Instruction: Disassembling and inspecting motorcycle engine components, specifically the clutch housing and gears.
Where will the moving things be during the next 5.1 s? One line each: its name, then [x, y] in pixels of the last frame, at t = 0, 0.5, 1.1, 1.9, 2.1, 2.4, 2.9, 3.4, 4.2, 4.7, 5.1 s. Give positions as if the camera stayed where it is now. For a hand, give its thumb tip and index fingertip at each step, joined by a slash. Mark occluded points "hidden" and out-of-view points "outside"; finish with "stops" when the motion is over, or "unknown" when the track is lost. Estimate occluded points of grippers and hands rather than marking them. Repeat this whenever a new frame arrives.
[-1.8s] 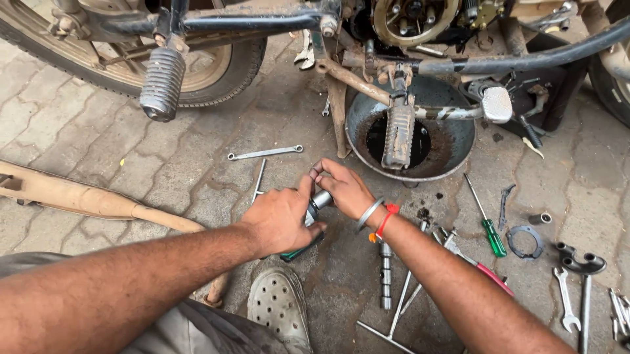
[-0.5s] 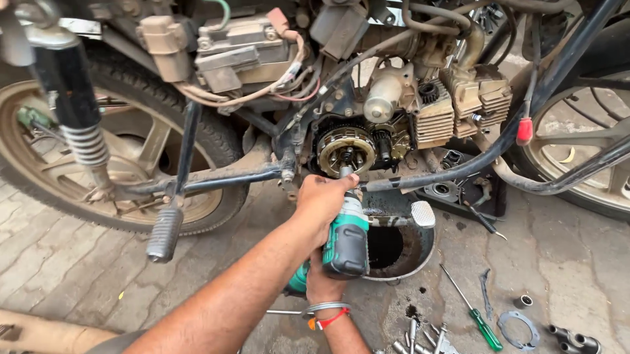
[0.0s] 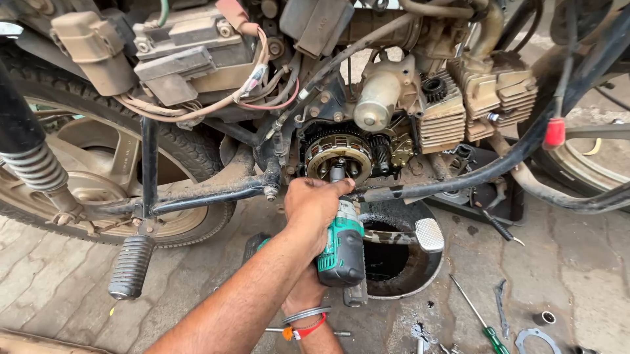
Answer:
left hand: [351, 182]/[334, 193] [353, 177]/[342, 191] [350, 177]/[334, 191] [354, 174]/[341, 192] [354, 176]/[337, 193] [354, 176]/[335, 193] [350, 165]/[318, 173] [322, 158]/[307, 159] [318, 163]/[307, 161] [317, 170]/[305, 160] [332, 166]/[317, 178]
right hand: [306, 251]/[297, 241] [308, 251]/[326, 238] [307, 251]/[326, 236] [307, 249]/[327, 233] [307, 249]/[327, 232] [309, 244]/[326, 226] [304, 237]/[315, 227] [301, 238]/[311, 233] [300, 235]/[308, 228] [299, 234]/[308, 225] [305, 237]/[315, 228]

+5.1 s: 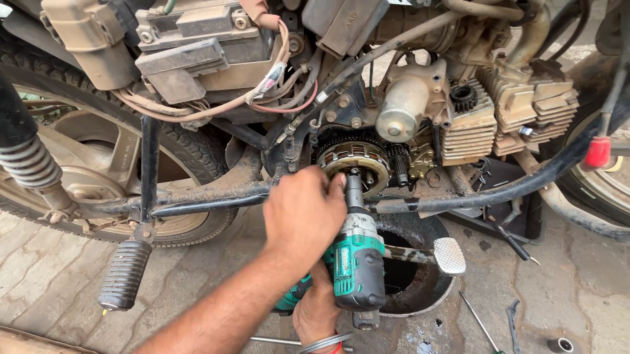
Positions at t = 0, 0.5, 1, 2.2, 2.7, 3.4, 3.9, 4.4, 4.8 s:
green cordless impact wrench with socket: [356, 264] [357, 269] [341, 306] hidden hidden outside outside outside outside
left hand: [342, 181]/[325, 192] [356, 179]/[360, 191] [329, 200]/[343, 213] [276, 303]/[285, 295] [268, 307]/[279, 298] [301, 332]/[303, 308] outside/[300, 346] outside outside
right hand: [309, 254]/[320, 243] [309, 265]/[321, 249] [293, 297]/[321, 275] unknown

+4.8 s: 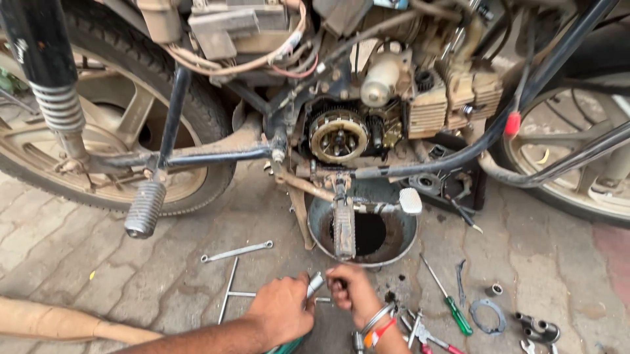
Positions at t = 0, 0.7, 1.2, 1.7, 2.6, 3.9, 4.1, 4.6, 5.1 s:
green cordless impact wrench with socket: [295, 323] [314, 287] stops
left hand: [310, 305]/[300, 294] [322, 175]/[320, 175] [338, 157]/[336, 149] [338, 160]/[336, 150] [337, 153]/[336, 149] stops
right hand: [337, 272]/[334, 277] [341, 169]/[345, 156] [343, 159]/[346, 141] [343, 158]/[345, 144] [343, 154]/[344, 144] [343, 149]/[344, 141] stops

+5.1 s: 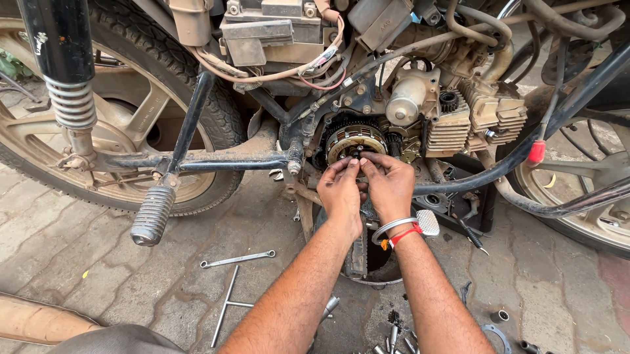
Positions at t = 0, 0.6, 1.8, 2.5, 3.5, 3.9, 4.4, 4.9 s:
left hand: [355, 162]/[354, 161] [355, 160]/[355, 160] [362, 154]/[358, 165] [360, 151]/[352, 164] [392, 180]/[374, 177] [364, 161]/[355, 165] [353, 149]/[354, 162] [351, 154]/[346, 164]
right hand: [363, 160]/[364, 152] [362, 160]/[364, 154] [385, 170]/[385, 164] [390, 170]/[390, 164] [396, 157]/[379, 169] [395, 163]/[391, 172] [377, 156]/[380, 167] [377, 158]/[375, 165]

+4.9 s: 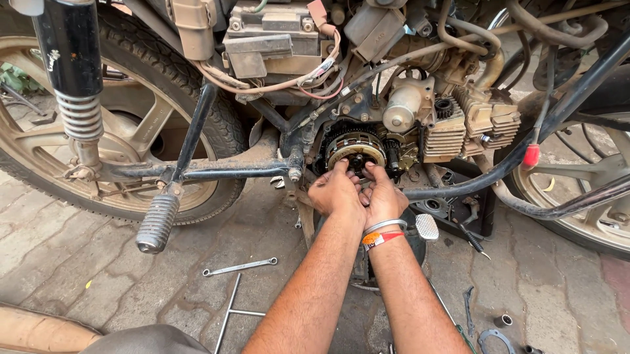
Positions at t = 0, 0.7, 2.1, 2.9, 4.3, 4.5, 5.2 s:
round clutch hub and plate pack: [356, 157] [367, 167] [527, 197] [492, 189] [539, 309] [521, 323] [458, 289]
left hand: [344, 160]/[340, 171] [351, 176]/[346, 182] [490, 192]/[491, 183] [448, 138]/[459, 132] [410, 142]/[408, 158] [417, 150]/[416, 168] [413, 190]/[411, 205]
right hand: [370, 164]/[369, 171] [387, 177]/[385, 185] [509, 185]/[498, 151] [507, 187]/[497, 154] [563, 304]/[551, 289] [535, 316]/[531, 313] [464, 272]/[471, 273]

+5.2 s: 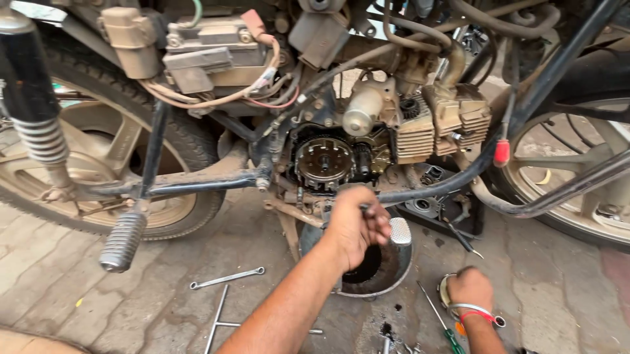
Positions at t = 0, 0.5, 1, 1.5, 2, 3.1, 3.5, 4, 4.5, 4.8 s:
round clutch hub and plate pack: [448, 291] [449, 304] stops
left hand: [373, 196]/[370, 211] [315, 177]/[322, 182] [305, 167]/[313, 162] [305, 161]/[308, 164] [303, 160]/[305, 161] [304, 177]/[307, 171] [304, 173]/[311, 168] stops
right hand: [452, 274]/[460, 274] [402, 197]/[406, 192] [301, 171]/[318, 167] [304, 173]/[312, 161] [300, 173]/[309, 160] [306, 170]/[324, 163] [304, 170]/[320, 163] [305, 173]/[322, 164] stops

